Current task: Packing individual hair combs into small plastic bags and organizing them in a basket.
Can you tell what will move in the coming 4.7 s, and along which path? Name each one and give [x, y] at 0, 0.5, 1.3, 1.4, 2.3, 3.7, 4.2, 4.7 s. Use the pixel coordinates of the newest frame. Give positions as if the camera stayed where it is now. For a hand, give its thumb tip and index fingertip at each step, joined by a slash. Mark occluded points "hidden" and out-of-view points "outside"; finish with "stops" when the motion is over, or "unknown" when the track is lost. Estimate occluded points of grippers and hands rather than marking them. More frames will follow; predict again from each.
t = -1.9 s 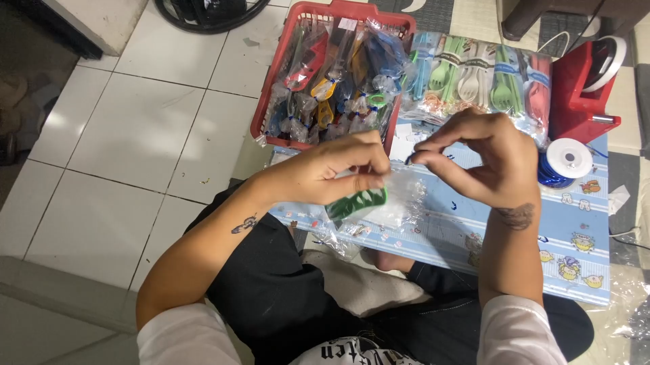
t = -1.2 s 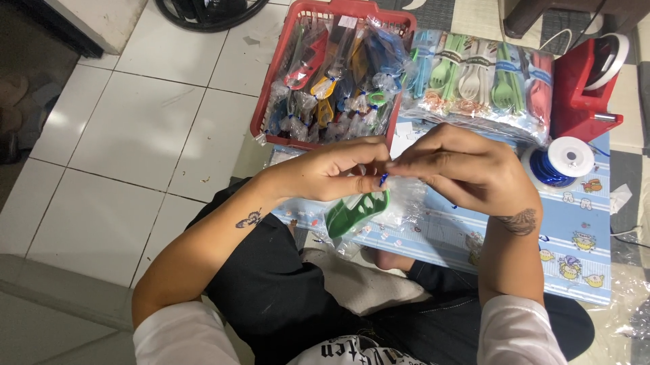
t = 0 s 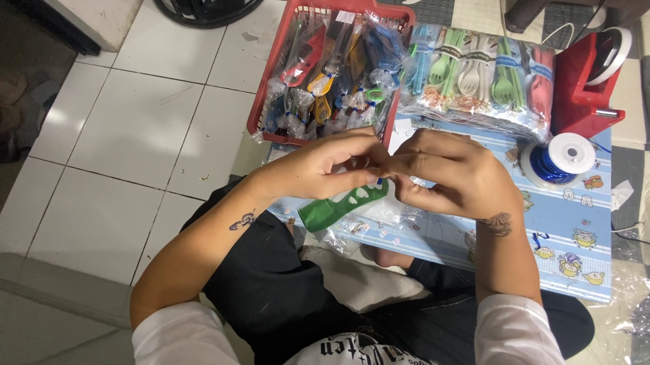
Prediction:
green comb in clear bag: [337, 209] [346, 208] [346, 191] [347, 195] hidden [406, 255] [399, 261] [404, 266]
blue twist tie: [380, 180] [383, 188] [369, 163] [371, 164] hidden [389, 186] stops
left hand: [374, 180]/[385, 172] [375, 188]/[385, 178] [365, 171]/[368, 165] [364, 173]/[363, 168] [381, 180]/[387, 151] [379, 197]/[380, 188] [378, 193]/[379, 191] [374, 191]/[380, 196]
right hand: [392, 187]/[391, 173] [397, 194]/[386, 184] [384, 174]/[395, 157] [385, 174]/[396, 152] [381, 172]/[394, 167] [403, 183]/[414, 179] [402, 200]/[399, 187] [390, 179]/[400, 186]

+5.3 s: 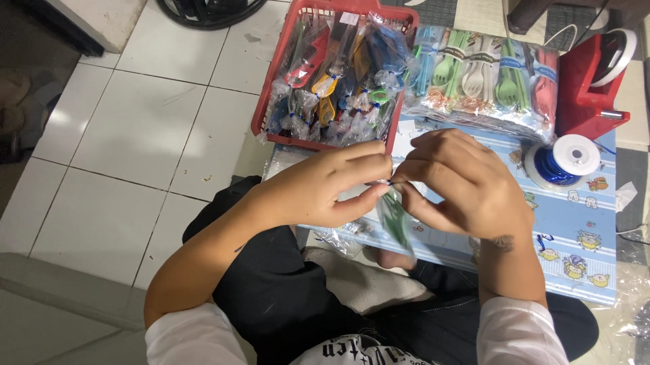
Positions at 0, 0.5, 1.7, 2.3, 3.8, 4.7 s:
green comb in clear bag: [395, 218] [387, 205] [441, 282] [439, 304] [209, 167] [398, 187]
left hand: [377, 191]/[381, 184] [368, 196]/[389, 183] [387, 210]/[385, 204] [375, 288]/[380, 289] [347, 248]/[362, 238] [358, 240]/[410, 229]
right hand: [398, 181]/[406, 171] [391, 192]/[388, 183] [400, 208]/[408, 205] [404, 266]/[397, 268] [437, 213]/[452, 227] [438, 152]/[444, 153]

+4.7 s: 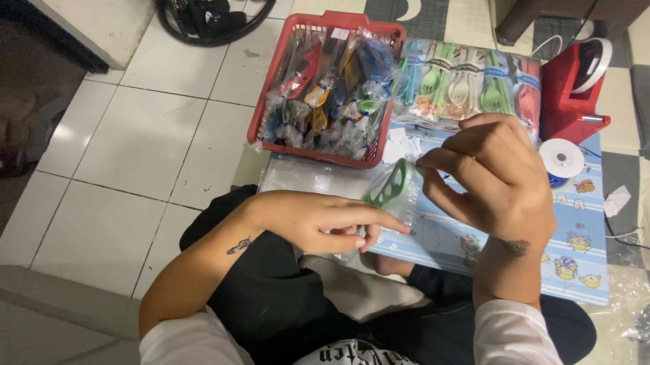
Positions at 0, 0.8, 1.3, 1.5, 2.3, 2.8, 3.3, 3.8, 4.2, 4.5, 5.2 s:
green comb in clear bag: [387, 190] [338, 103] [326, 268] [372, 211] [375, 179] [398, 172] [451, 70] [371, 52] [350, 56] stops
blue twist tie: hidden [390, 216] [399, 173] [401, 161] [412, 107] hidden hidden hidden hidden hidden hidden
left hand: [351, 242]/[401, 231] [364, 204]/[396, 168] [336, 208]/[366, 229] [353, 204]/[375, 218] [358, 199]/[366, 172] [358, 188]/[370, 163] [331, 222]/[342, 212] [329, 224]/[341, 215] [327, 222]/[341, 213] [350, 205]/[365, 184] [348, 197]/[362, 196]
right hand: [424, 157]/[429, 157] [396, 220]/[405, 215] [414, 175]/[419, 171] [420, 176]/[430, 173] [454, 135]/[466, 127] [409, 175]/[426, 156] [611, 133]/[611, 88] [416, 121]/[416, 55] [407, 133]/[394, 87] [410, 146]/[398, 111] [414, 169]/[406, 140]

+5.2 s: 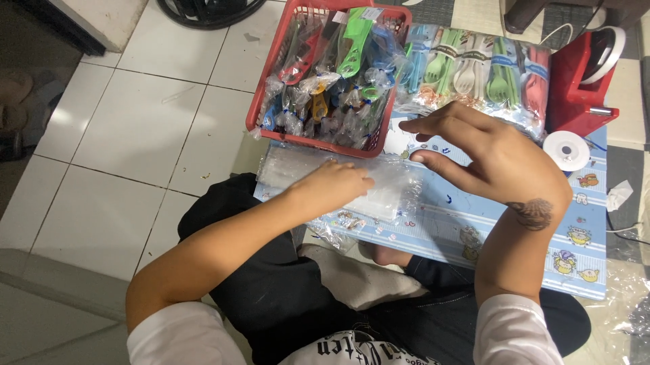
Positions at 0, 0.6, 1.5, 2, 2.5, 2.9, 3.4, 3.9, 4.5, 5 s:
clear plastic bag: [340, 182] [405, 141] [406, 143] [404, 142] [401, 140] [399, 141] [401, 144] [408, 167] [390, 177] [362, 155]
black comb: hidden hidden hidden hidden hidden hidden hidden hidden [390, 125] [420, 147]
left hand: [348, 189]/[363, 187] [333, 159]/[335, 156] [313, 114]/[315, 110] [319, 136]/[315, 128] [326, 129]/[322, 108] [317, 124]/[315, 122] [319, 126]/[317, 120] [289, 135]/[337, 135] [300, 203]/[337, 142] [338, 167]/[343, 171]
right hand: [419, 160]/[411, 130] [493, 128]/[493, 114] [425, 153]/[439, 145] [429, 155]/[444, 145] [428, 154]/[441, 144] [426, 155]/[437, 144] [428, 158]/[442, 148] [425, 176]/[421, 162] [397, 172]/[416, 167] [407, 207]/[453, 164]

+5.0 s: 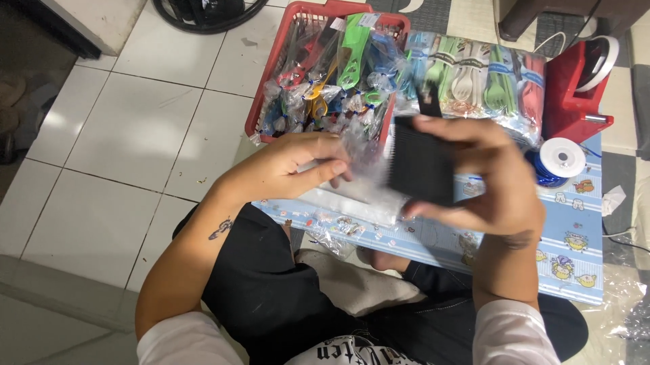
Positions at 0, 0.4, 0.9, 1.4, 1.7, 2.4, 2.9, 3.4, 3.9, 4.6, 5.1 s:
clear plastic bag: [364, 160] [367, 169] [369, 179] [368, 189] [369, 189] [373, 202] [365, 185] [345, 165] [337, 153] [337, 163] [338, 166]
black comb: [421, 152] [506, 109] [526, 118] [551, 128] [514, 157] [471, 142] [405, 164] [337, 180] [323, 167] [324, 170] [326, 172]
left hand: [340, 172]/[344, 175] [346, 184]/[344, 195] [347, 184]/[351, 193] [348, 191]/[336, 188] [350, 191]/[339, 186] [359, 199]/[351, 203] [352, 168]/[380, 158] [322, 133]/[357, 130] [317, 128]/[336, 134] [323, 136]/[347, 145] [329, 138]/[353, 149]
right hand: [409, 212]/[455, 170] [516, 133]/[582, 125] [598, 147]/[634, 122] [538, 160]/[569, 106] [494, 163]/[490, 133] [421, 179]/[400, 145] [406, 221]/[394, 125] [411, 169]/[405, 142] [418, 141]/[410, 137] [400, 164]/[393, 146] [401, 164]/[391, 144]

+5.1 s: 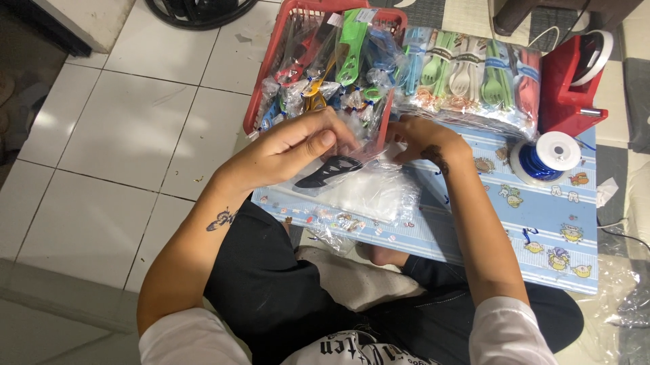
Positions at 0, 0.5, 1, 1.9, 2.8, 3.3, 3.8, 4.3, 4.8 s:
clear plastic bag: [340, 164] [340, 166] [355, 167] [354, 164] [362, 170] [377, 181] [395, 279] [394, 239] [407, 239]
black comb: [328, 171] [328, 173] [345, 176] [349, 170] [367, 177] [377, 182] [395, 279] [394, 239] [404, 243]
small white paper label: hidden [407, 128] [440, 144] [364, 162] hidden hidden [374, 322] hidden hidden
left hand: [331, 137]/[355, 147] [337, 139]/[361, 152] [355, 167]/[347, 159] [348, 152]/[359, 149] [354, 167]/[366, 142] [354, 184]/[354, 183] [397, 249]/[393, 238] [395, 231]/[396, 227] [397, 240]/[396, 239]
right hand: [399, 161]/[389, 141] [419, 128]/[412, 119] [462, 147]/[477, 120] [373, 181]/[373, 157] [376, 154]/[385, 147] [403, 180]/[413, 166] [416, 242]/[421, 237] [407, 232]/[414, 234] [417, 248]/[412, 243]

